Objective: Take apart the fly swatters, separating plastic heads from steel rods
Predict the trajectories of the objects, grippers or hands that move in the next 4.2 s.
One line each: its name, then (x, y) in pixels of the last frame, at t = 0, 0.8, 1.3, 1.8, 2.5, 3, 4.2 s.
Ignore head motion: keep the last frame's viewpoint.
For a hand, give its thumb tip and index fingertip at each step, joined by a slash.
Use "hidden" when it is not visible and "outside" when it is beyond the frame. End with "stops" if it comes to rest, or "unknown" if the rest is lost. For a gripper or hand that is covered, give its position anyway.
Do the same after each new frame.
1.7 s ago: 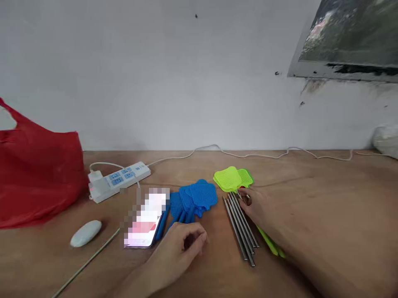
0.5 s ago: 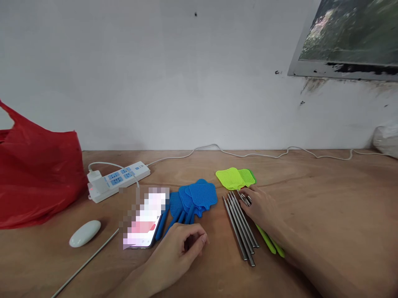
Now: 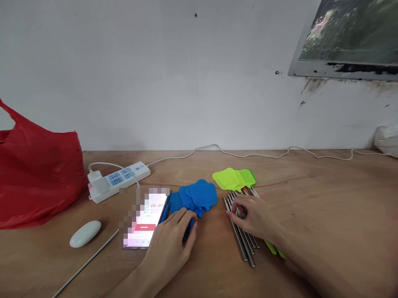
telescopic steel rod: (234, 229) (232, 230) (232, 221) (242, 202) (245, 216) (210, 220) (216, 255)
left hand: (193, 222)/(196, 226) (188, 221)/(185, 227) (193, 222)/(191, 227) (190, 230)/(193, 237) (192, 229)/(194, 236) (200, 235)/(195, 238) (196, 262)/(194, 269)
right hand: (230, 211)/(236, 216) (229, 219)/(235, 226) (229, 215)/(237, 222) (237, 192)/(228, 193) (241, 191)/(237, 200) (221, 217)/(220, 217) (230, 250)/(243, 266)

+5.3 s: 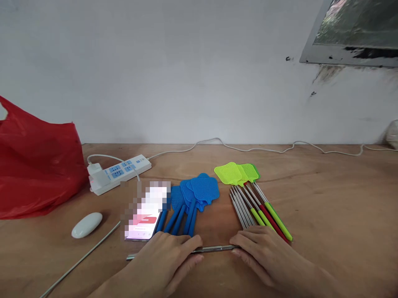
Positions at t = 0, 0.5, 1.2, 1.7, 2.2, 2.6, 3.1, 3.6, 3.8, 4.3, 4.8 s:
telescopic steel rod: (205, 249) (204, 250) (206, 258) (210, 251) (212, 242) (211, 221) (254, 228) (256, 229) (252, 226) (234, 209) (227, 212)
blue handle grip: (188, 220) (188, 220) (188, 220) (188, 220) (188, 220) (188, 220) (191, 213) (191, 211) (200, 217) (209, 248) (200, 248)
left hand: (201, 255)/(195, 263) (195, 251)/(186, 266) (199, 260)/(193, 269) (199, 252)/(189, 267) (208, 245)/(198, 261) (210, 228)/(207, 244) (193, 219)/(183, 226) (190, 213)/(185, 222) (200, 220)/(194, 226) (217, 248)/(219, 255) (214, 237)/(211, 257)
right hand: (237, 249)/(235, 257) (248, 243)/(248, 258) (238, 256)/(237, 266) (268, 195)/(241, 191) (243, 193)/(221, 193) (224, 204)/(219, 212) (238, 186)/(235, 201) (237, 187)/(234, 202) (239, 185)/(239, 197) (245, 182)/(242, 191) (241, 184)/(238, 195)

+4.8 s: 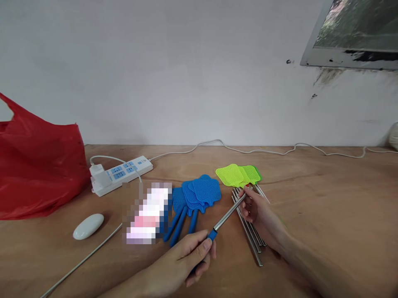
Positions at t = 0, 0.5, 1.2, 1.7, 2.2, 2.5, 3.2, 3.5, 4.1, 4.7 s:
telescopic steel rod: (229, 214) (227, 217) (223, 222) (230, 233) (232, 236) (231, 235) (227, 228) (225, 226) (223, 223) (215, 213)
blue handle grip: (203, 250) (200, 249) (201, 251) (196, 255) (197, 256) (196, 254) (197, 249) (197, 247) (197, 246) (195, 239)
blue plastic swatter head: (206, 189) (206, 189) (206, 189) (206, 189) (214, 200) (214, 203) (236, 189) (232, 191) (238, 180) (244, 180)
left hand: (216, 239)/(213, 260) (214, 238)/(212, 260) (217, 240)/(211, 260) (218, 250)/(201, 270) (221, 252)/(202, 271) (219, 248)/(202, 268) (213, 245)/(200, 261) (213, 242)/(199, 260) (214, 238)/(199, 263) (209, 228)/(204, 255)
right hand: (243, 186)/(240, 196) (237, 194)/(233, 204) (227, 211)/(217, 222) (234, 214)/(214, 194) (227, 218)/(213, 201) (226, 220)/(211, 204) (238, 194)/(232, 183) (249, 185)/(239, 181) (244, 186)/(244, 187) (248, 186)/(249, 185)

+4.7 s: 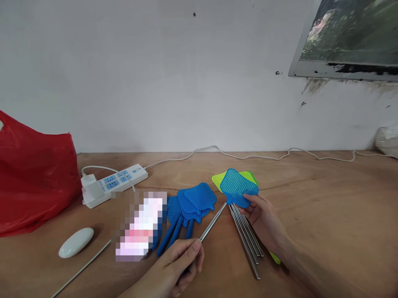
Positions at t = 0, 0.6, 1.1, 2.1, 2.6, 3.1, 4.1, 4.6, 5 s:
telescopic steel rod: (211, 223) (208, 220) (209, 222) (208, 223) (208, 223) (206, 225) (205, 228) (206, 225) (208, 234)
blue handle grip: (188, 255) (185, 248) (183, 248) (183, 248) (182, 251) (182, 253) (182, 256) (182, 251) (185, 259)
blue plastic swatter head: (239, 188) (240, 187) (240, 187) (239, 187) (237, 187) (235, 188) (238, 192) (238, 192) (244, 201)
left hand: (204, 240)/(200, 270) (203, 237)/(202, 260) (202, 239)/(200, 258) (201, 238)/(199, 259) (201, 241)/(198, 262) (200, 244)/(199, 260) (198, 244)/(195, 264) (200, 239)/(195, 259) (206, 249)/(190, 271)
right hand: (243, 194)/(245, 192) (243, 194)/(245, 192) (243, 195)/(245, 194) (242, 195)/(243, 193) (240, 196)/(241, 196) (239, 199)/(238, 198) (238, 203)/(237, 206) (239, 201)/(235, 210) (225, 216)/(222, 217)

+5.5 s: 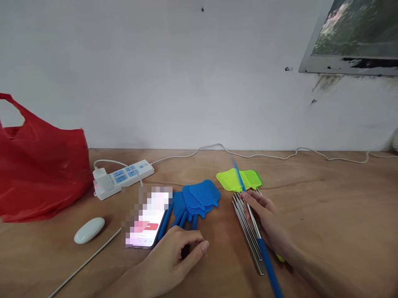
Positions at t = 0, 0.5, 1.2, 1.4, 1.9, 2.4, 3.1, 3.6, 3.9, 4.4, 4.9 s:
blue plastic swatter head: (238, 175) (237, 178) (235, 181) (228, 187) stops
telescopic steel rod: hidden (253, 224) (253, 224) (253, 224) (251, 227) (250, 230) (242, 220) (241, 222) (249, 205) (233, 220) (221, 220)

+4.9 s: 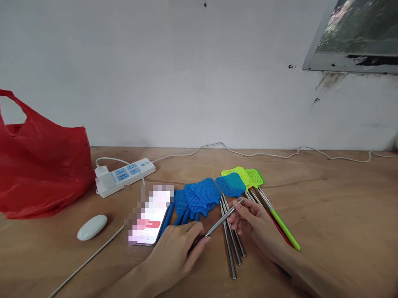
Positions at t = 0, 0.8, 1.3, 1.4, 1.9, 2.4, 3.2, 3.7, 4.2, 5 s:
telescopic steel rod: (224, 218) (220, 226) (223, 226) (223, 227) (224, 228) (229, 224) (222, 236) (215, 243) (212, 250) (213, 254)
left hand: (205, 237)/(201, 246) (206, 244)/(199, 258) (203, 241)/(195, 259) (204, 241)/(195, 259) (203, 241)/(196, 261) (197, 241)/(188, 263) (212, 248)/(204, 253) (202, 244)/(201, 256) (194, 250)/(189, 267) (196, 254)/(192, 268)
right hand: (234, 203)/(231, 209) (235, 202)/(235, 211) (235, 204)/(251, 226) (237, 203)/(253, 225) (234, 204)/(249, 228) (258, 184)/(272, 206) (221, 227)/(235, 245) (231, 245)/(228, 253) (240, 251)/(242, 265) (240, 258)/(234, 265)

